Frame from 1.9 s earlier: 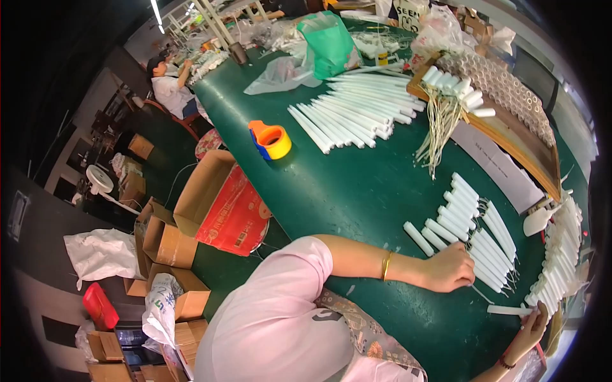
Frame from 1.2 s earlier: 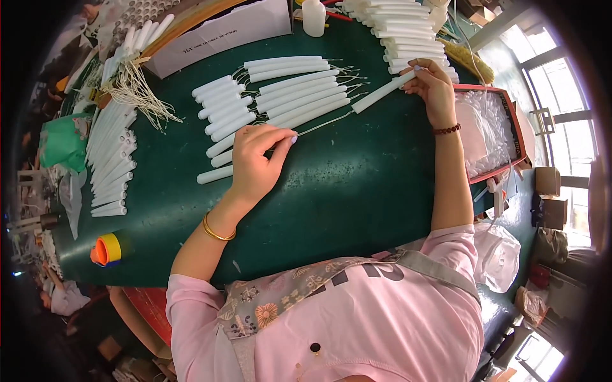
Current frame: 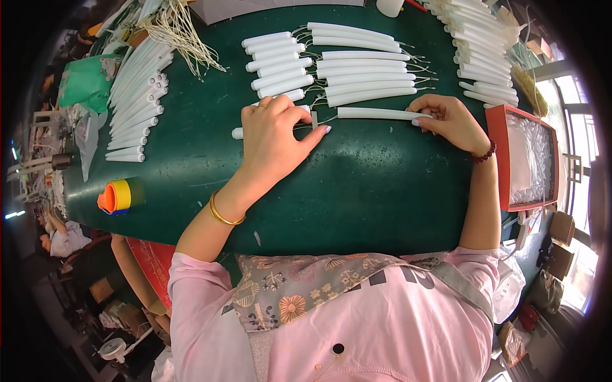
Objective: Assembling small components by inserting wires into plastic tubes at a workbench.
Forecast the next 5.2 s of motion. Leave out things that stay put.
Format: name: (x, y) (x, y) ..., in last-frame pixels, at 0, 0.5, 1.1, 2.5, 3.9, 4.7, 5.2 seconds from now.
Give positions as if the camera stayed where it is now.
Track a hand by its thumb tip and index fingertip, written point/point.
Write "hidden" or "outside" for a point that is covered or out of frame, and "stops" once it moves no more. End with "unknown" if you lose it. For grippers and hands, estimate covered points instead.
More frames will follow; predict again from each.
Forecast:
long white tapered tube: (381, 114) (377, 117) (389, 125) (367, 109) (355, 61) stops
short white tube with wires: (241, 134) (248, 133) (265, 132) (292, 123) (273, 75) stops
left hand: (319, 129)/(305, 126) (318, 130)/(315, 131) (338, 128)/(335, 127) (293, 145)/(288, 89) (242, 16)/(240, 12) (176, 28)/(192, 26) (165, 42)/(187, 39)
right hand: (417, 123)/(411, 114) (418, 124)/(415, 114) (426, 135)/(422, 115) (366, 117)/(365, 104) (339, 101)/(335, 94) (245, 28)/(251, 26) (180, 8)/(180, 15)

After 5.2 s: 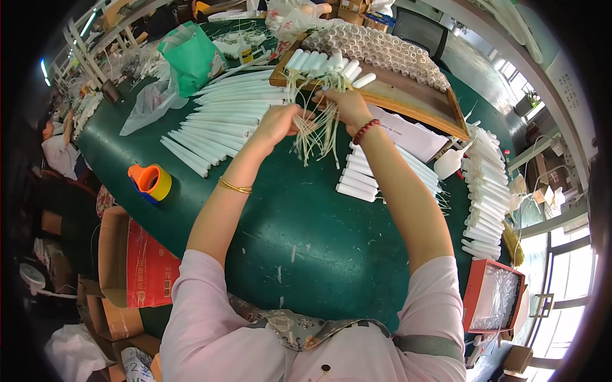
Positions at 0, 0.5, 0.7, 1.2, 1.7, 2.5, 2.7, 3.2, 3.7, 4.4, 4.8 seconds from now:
bundle of short white tubes with wires: (335, 71) (345, 74) (346, 73) (344, 73) (344, 73) (343, 73) (346, 72) (341, 69) (352, 76) (353, 78) (393, 93)
left hand: (300, 107)/(312, 117) (312, 111)/(316, 116) (298, 108)/(307, 112) (303, 108)/(308, 113) (292, 107)/(302, 110) (305, 91)/(307, 93) (293, 88)/(296, 93) (296, 96)/(300, 111) (328, 102)/(320, 109) (336, 151)/(345, 149) (268, 155)/(281, 157)
right hand: (324, 88)/(318, 91) (337, 90)/(329, 92) (338, 101)/(329, 101) (341, 105)/(332, 109) (332, 105)/(323, 114) (312, 97)/(314, 104) (319, 93)/(319, 100) (360, 74)/(349, 76) (382, 88)/(373, 92) (384, 91)/(378, 98) (416, 35)/(403, 45)

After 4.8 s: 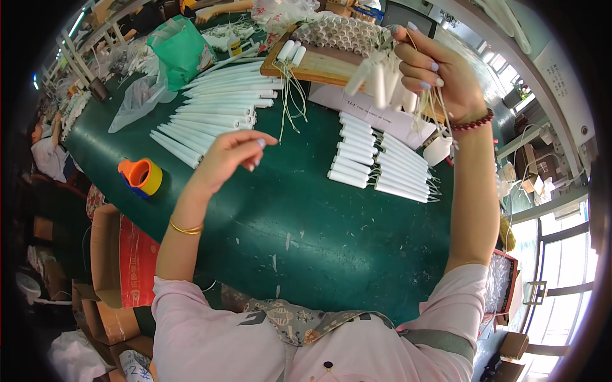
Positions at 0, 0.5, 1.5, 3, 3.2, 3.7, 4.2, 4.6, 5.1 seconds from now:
bundle of short white tubes with wires: (384, 81) (261, 221) (326, 273) stops
short white tube with wires: hidden hidden (339, 245) (314, 193) (302, 188) (311, 190) stops
long white tapered tube: hidden hidden hidden hidden hidden hidden hidden (463, 230) (449, 221)
left hand: (261, 144)/(274, 147) (289, 155)/(300, 153) (341, 251)/(349, 244) (359, 224)/(356, 217) (350, 213)/(347, 209) (370, 224)/(372, 217) stops
right hand: (406, 28)/(395, 37) (324, 226)/(326, 249) (367, 272)/(374, 269) (409, 276)/(413, 277) (406, 246)/(413, 240) (409, 234)/(413, 231) (445, 227)/(447, 215) (473, 223)/(469, 215) (450, 224)/(447, 213)

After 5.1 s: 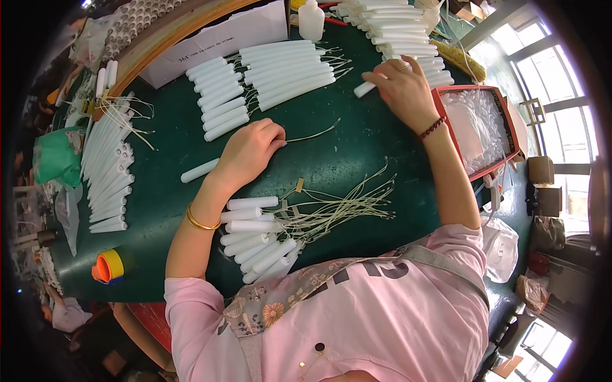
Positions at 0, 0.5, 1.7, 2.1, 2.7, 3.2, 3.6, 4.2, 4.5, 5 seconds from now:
short white tube with wires: (201, 171) (202, 170) (204, 169) (203, 171) (188, 181) (205, 168) (208, 164) (207, 166) (210, 166) (240, 145)
long white tapered tube: (381, 81) (369, 101) (382, 98) (368, 106) (318, 132) (325, 122) (324, 122) (323, 129) (323, 123) (313, 118)
left hand: (282, 142)/(279, 139) (283, 142)/(280, 140) (284, 141)/(281, 140) (285, 142)/(282, 139) (253, 164)/(241, 153) (268, 146)/(264, 142) (270, 142)/(266, 140) (269, 142)/(266, 140) (270, 139)/(269, 136) (263, 149)/(266, 125)
right hand: (384, 84)/(371, 75) (365, 111)/(348, 104) (372, 109)/(364, 100) (356, 115)/(346, 108) (359, 125)/(353, 114) (361, 123)/(355, 110) (360, 122)/(352, 109) (355, 134)/(354, 124) (356, 122)/(351, 112) (351, 120)/(347, 107)

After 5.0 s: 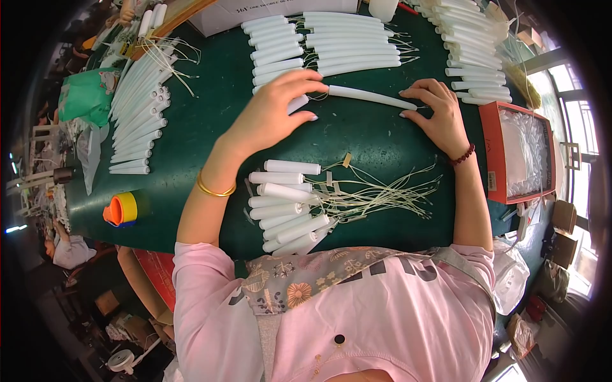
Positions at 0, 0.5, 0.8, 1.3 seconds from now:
short white tube with wires: (293, 105) (284, 94) stops
long white tapered tube: (372, 96) (367, 81) stops
short white tube with wires: (292, 167) (292, 167) (301, 164) (256, 124)
left hand: (314, 116)/(322, 92) (280, 113)/(272, 99) (294, 167)/(301, 154) (257, 127)/(253, 116)
right hand: (408, 109)/(407, 94) (378, 117)/(394, 115) (354, 155)/(354, 146) (400, 129)/(386, 119)

